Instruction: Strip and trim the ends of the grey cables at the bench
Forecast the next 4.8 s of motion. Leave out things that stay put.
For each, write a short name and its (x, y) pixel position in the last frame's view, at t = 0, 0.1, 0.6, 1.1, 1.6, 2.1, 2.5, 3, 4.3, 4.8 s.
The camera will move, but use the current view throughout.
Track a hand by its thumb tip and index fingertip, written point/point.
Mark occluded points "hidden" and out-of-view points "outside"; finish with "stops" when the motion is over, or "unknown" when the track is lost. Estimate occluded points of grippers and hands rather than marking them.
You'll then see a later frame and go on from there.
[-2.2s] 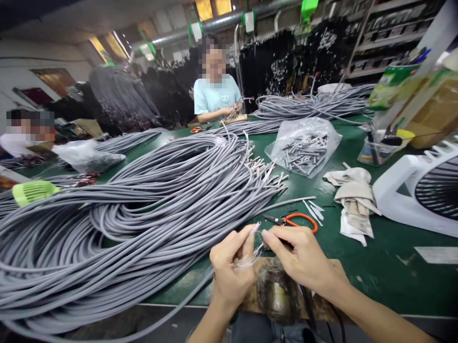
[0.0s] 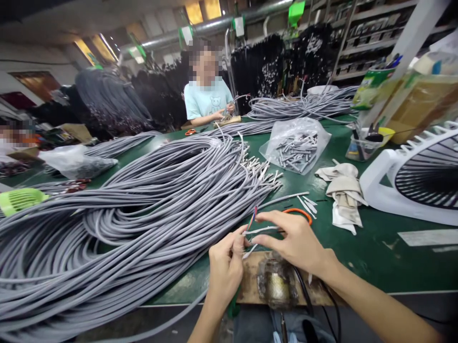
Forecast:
orange-handled scissors: (293, 213) (293, 213) (293, 213) (290, 223) (278, 228) (275, 255) (282, 249) (272, 240) (268, 225) (271, 220)
grey cable: (199, 298) (198, 299) (206, 284) (204, 292) (191, 299) (196, 292) (199, 290) (199, 292) (192, 296) (196, 292)
left hand: (243, 238)/(248, 228) (246, 240)/(249, 229) (250, 252)/(263, 241) (250, 244)/(252, 230) (235, 244)/(239, 237) (247, 264)/(255, 275) (254, 268)/(260, 278) (249, 245)/(250, 225) (230, 227)/(234, 228) (237, 236)/(235, 232)
right hand: (260, 232)/(257, 224) (261, 237)/(256, 238) (265, 220)/(273, 232) (299, 225)/(291, 225) (270, 232)/(280, 229) (265, 258)/(277, 254) (271, 252)/(292, 253) (249, 240)/(261, 238) (250, 229)/(265, 230) (254, 225)/(268, 226)

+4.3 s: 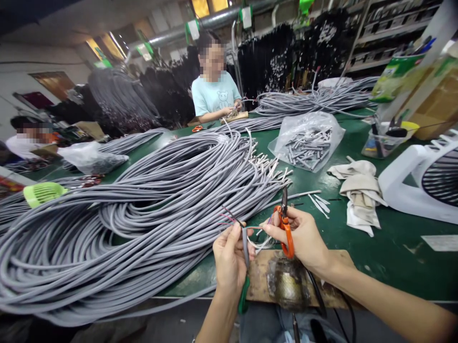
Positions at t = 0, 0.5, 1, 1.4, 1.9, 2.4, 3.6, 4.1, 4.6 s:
orange-handled scissors: (285, 225) (288, 221) (292, 222) (293, 223) (301, 243) (280, 252) (323, 207) (331, 205) (300, 201)
left hand: (241, 225)/(244, 226) (248, 234)/(245, 230) (254, 242)/(248, 232) (254, 242)/(250, 232) (247, 245)/(251, 250) (253, 249)/(261, 251) unknown
right hand: (262, 227)/(277, 228) (267, 224)/(280, 225) (269, 227)/(283, 227) (270, 226)/(285, 226) (275, 234)/(285, 231) (288, 248)/(283, 249) (299, 214)/(286, 212) (302, 213)/(295, 221) (294, 206)/(291, 200)

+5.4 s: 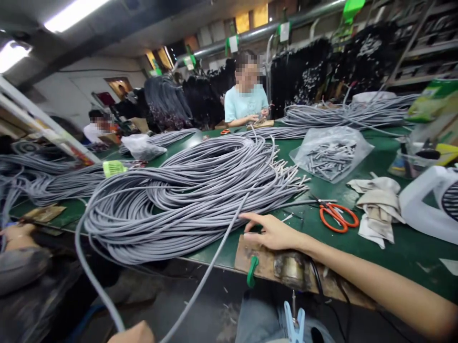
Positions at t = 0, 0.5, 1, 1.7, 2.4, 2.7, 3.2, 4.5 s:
grey cable: hidden (227, 276) (220, 291) (221, 254) (245, 251) (244, 250) (244, 249) (242, 246)
right hand: (246, 237)/(238, 217) (239, 206)/(245, 210) (272, 276)/(262, 263) (285, 216)/(286, 222) (302, 199)/(302, 197) (288, 216)/(283, 223) (287, 217)/(291, 232) (291, 217)/(287, 224)

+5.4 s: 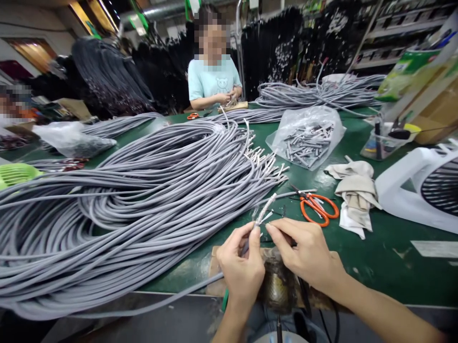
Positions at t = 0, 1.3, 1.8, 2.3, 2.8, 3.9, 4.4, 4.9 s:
left hand: (257, 231)/(257, 225) (263, 237)/(265, 224) (252, 228)/(255, 220) (265, 234)/(267, 222) (258, 233)/(259, 223) (264, 235)/(265, 223) (259, 227)/(255, 220) (267, 234)/(268, 226)
right hand: (271, 228)/(267, 236) (272, 226)/(269, 235) (275, 228)/(270, 236) (276, 231)/(272, 239) (274, 229)/(270, 234) (276, 229)/(273, 238) (281, 224)/(275, 232) (278, 229)/(274, 239)

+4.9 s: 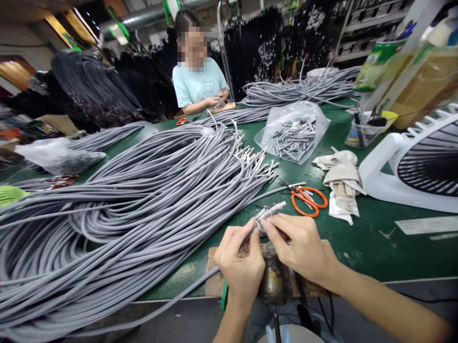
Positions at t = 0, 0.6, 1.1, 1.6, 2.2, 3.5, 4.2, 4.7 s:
left hand: (257, 230)/(258, 222) (254, 230)/(258, 220) (246, 230)/(252, 224) (252, 230)/(260, 240) (242, 223)/(251, 236) (249, 227)/(257, 235) (242, 224)/(248, 239) (254, 225)/(258, 228)
right hand: (266, 224)/(264, 234) (261, 245)/(260, 252) (264, 222)/(261, 227) (267, 230)/(263, 240) (258, 224)/(256, 231) (259, 230)/(257, 238) (258, 233)/(256, 241) (264, 230)/(261, 240)

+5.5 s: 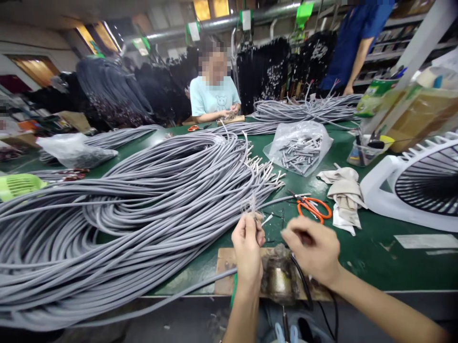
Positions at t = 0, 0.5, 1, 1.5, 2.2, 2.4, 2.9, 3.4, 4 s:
grey cable: (220, 275) (219, 275) (221, 270) (224, 271) (227, 268) (227, 267) (218, 271) (221, 265) (216, 269)
left hand: (250, 212)/(259, 220) (260, 226)/(262, 227) (260, 224)/(265, 238) (269, 235)/(269, 227) (275, 232)/(279, 236) (273, 227)/(277, 242) (264, 223)/(263, 218) (266, 226)/(264, 218) (264, 229)/(264, 220)
right hand: (275, 238)/(278, 240) (270, 253)/(268, 262) (279, 220)/(275, 221) (275, 222)/(273, 224) (280, 224)/(280, 231) (281, 223)/(282, 230) (296, 195)/(298, 194) (283, 216)/(282, 220) (281, 214)/(283, 219)

